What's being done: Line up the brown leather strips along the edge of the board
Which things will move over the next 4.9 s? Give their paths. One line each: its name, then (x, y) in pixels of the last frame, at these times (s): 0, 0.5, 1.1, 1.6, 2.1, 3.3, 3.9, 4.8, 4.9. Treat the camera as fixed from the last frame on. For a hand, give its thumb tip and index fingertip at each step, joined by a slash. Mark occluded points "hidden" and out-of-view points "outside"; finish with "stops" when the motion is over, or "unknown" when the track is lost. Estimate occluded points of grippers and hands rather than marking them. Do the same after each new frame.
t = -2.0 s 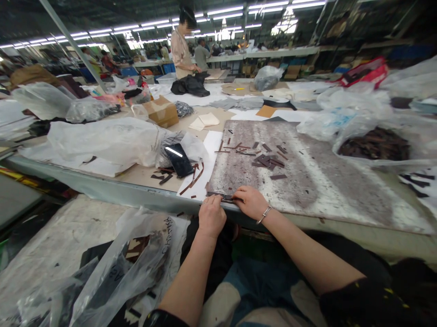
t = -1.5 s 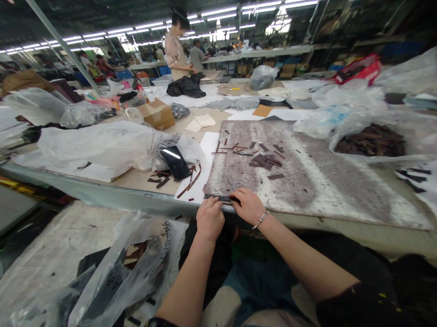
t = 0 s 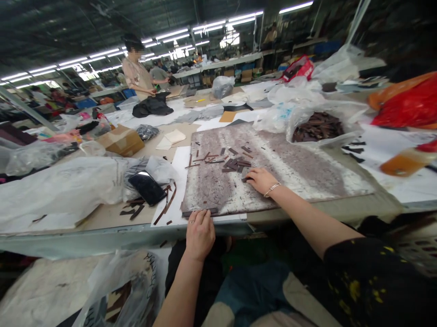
brown leather strip: (245, 175) (221, 209) (221, 210) (223, 209) (226, 209) hidden hidden hidden hidden
left hand: (212, 220)/(213, 211) (213, 221)/(218, 210) (213, 222)/(218, 210) (213, 221)/(221, 210) (222, 222)/(227, 209) (235, 223)/(238, 209) stops
right hand: (249, 180)/(246, 178) (230, 207)/(223, 208) (230, 213)/(224, 213) (237, 212)/(229, 211) (237, 208)/(231, 210) (249, 202)/(245, 203) (250, 209)/(244, 210) stops

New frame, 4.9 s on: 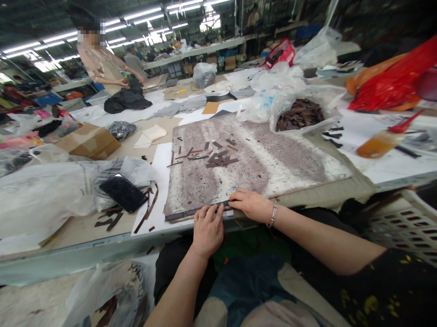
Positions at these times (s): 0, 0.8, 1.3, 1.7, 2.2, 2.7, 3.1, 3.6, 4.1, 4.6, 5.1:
brown leather strip: hidden hidden hidden hidden (215, 164) (227, 173) (244, 183) (241, 197) (243, 197) (243, 199) (240, 200)
left hand: (221, 220)/(224, 206) (222, 215)/(225, 206) (218, 197)/(220, 198) (216, 165)/(221, 161) (216, 167)/(218, 166) (229, 169)/(231, 168) (231, 177)/(234, 174) (235, 200)/(239, 201) (235, 202)/(244, 199) (239, 203)/(245, 203) (221, 182)/(227, 177)
right hand: (237, 207)/(229, 207) (241, 204)/(235, 201) (239, 205)/(234, 201) (246, 188)/(239, 181) (253, 180)/(247, 174) (252, 177)/(249, 167) (253, 180)/(251, 179) (252, 192)/(251, 192) (254, 194)/(253, 194) (257, 199)/(251, 196) (263, 206)/(250, 199)

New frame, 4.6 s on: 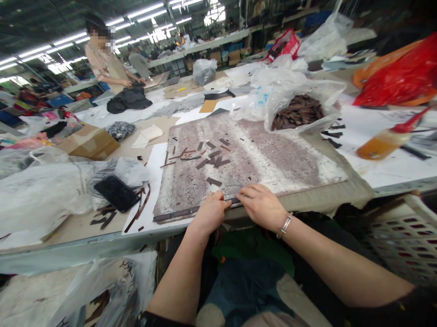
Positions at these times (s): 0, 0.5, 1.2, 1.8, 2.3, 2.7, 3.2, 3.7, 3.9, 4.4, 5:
brown leather strip: (214, 182) (216, 183) (249, 188) (254, 194) (255, 194) (256, 194) (259, 193) (256, 193) (255, 193) (264, 191) (264, 191)
brown leather strip: hidden hidden hidden hidden hidden hidden hidden hidden hidden (223, 162) (270, 181)
left hand: (225, 206)/(233, 205) (210, 184)/(217, 178) (244, 191)/(245, 193) (243, 199)/(248, 200) (240, 199)/(250, 196) (238, 200)/(249, 196) (243, 200)/(250, 199) (245, 201)/(249, 200) (238, 191)/(244, 190) (223, 164)/(222, 164) (265, 183)/(264, 185)
right hand: (243, 203)/(238, 199) (249, 209)/(237, 202) (252, 186)/(248, 187) (262, 192)/(260, 195) (259, 192)/(256, 194) (260, 192)/(256, 194) (261, 189)/(258, 189) (262, 208)/(255, 197) (263, 205)/(256, 199) (266, 203)/(259, 202) (277, 174)/(271, 176)

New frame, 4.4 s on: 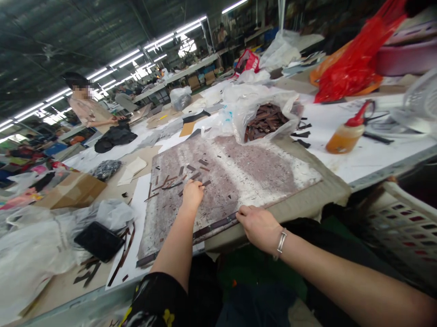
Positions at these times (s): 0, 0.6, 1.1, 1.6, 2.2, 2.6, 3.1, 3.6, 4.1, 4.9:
brown leather strip: (204, 183) (246, 199) (253, 206) stops
brown leather strip: hidden hidden hidden hidden hidden hidden (190, 186) (248, 196) (271, 194) (271, 197)
left hand: (203, 187)/(203, 186) (239, 204)/(240, 205) (239, 214)/(245, 214) (241, 215)/(248, 215) (243, 215)/(250, 213) (213, 197)/(216, 190) (186, 193)/(188, 191) (246, 197)/(248, 196) (255, 212)/(263, 203) (261, 211)/(268, 199)
right hand: (246, 223)/(241, 223) (249, 192)/(246, 194) (258, 198)/(256, 199) (255, 199)/(252, 201) (263, 214)/(255, 211) (263, 214)/(259, 217) (266, 195)/(258, 194) (256, 195)/(252, 190) (280, 188)/(279, 188) (276, 190)/(277, 190)

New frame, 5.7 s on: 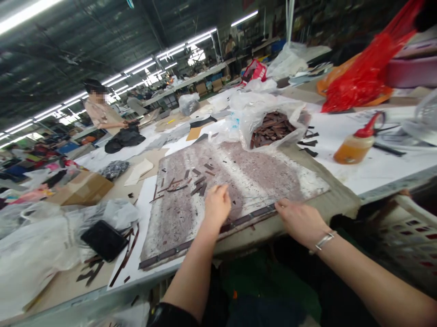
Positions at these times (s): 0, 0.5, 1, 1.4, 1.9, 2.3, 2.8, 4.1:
brown leather strip: hidden (197, 182) (271, 194) (280, 195) (278, 196) (275, 196) (296, 189) (296, 189)
brown leather strip: hidden hidden hidden hidden hidden hidden (207, 177) (361, 175)
left hand: (227, 196)/(228, 187) (208, 191)/(204, 189) (288, 199)/(287, 195) (283, 207)/(290, 202) (283, 208)/(292, 199) (289, 208)/(295, 199) (214, 187)/(214, 181) (301, 201)/(309, 193)
right hand: (287, 213)/(282, 214) (292, 201)/(282, 200) (298, 190)/(293, 188) (309, 188)/(305, 189) (305, 188)/(303, 190) (307, 198)/(299, 198) (307, 202)/(303, 206) (338, 176)/(334, 173)

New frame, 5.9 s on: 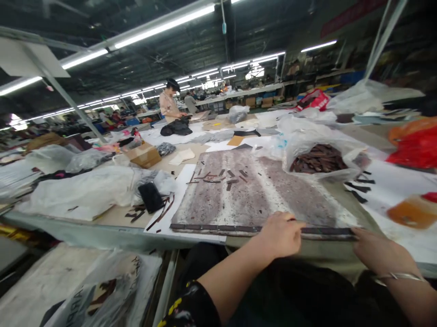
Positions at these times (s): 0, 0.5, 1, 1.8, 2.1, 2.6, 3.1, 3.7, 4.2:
brown leather strip: hidden (225, 187) (207, 199) (174, 221) (174, 222) (174, 223) (175, 222) (177, 223) (179, 223)
left hand: (298, 232)/(305, 226) (181, 200)/(184, 196) (167, 214)/(171, 213) (167, 219)/(171, 224) (170, 221)/(173, 223) stops

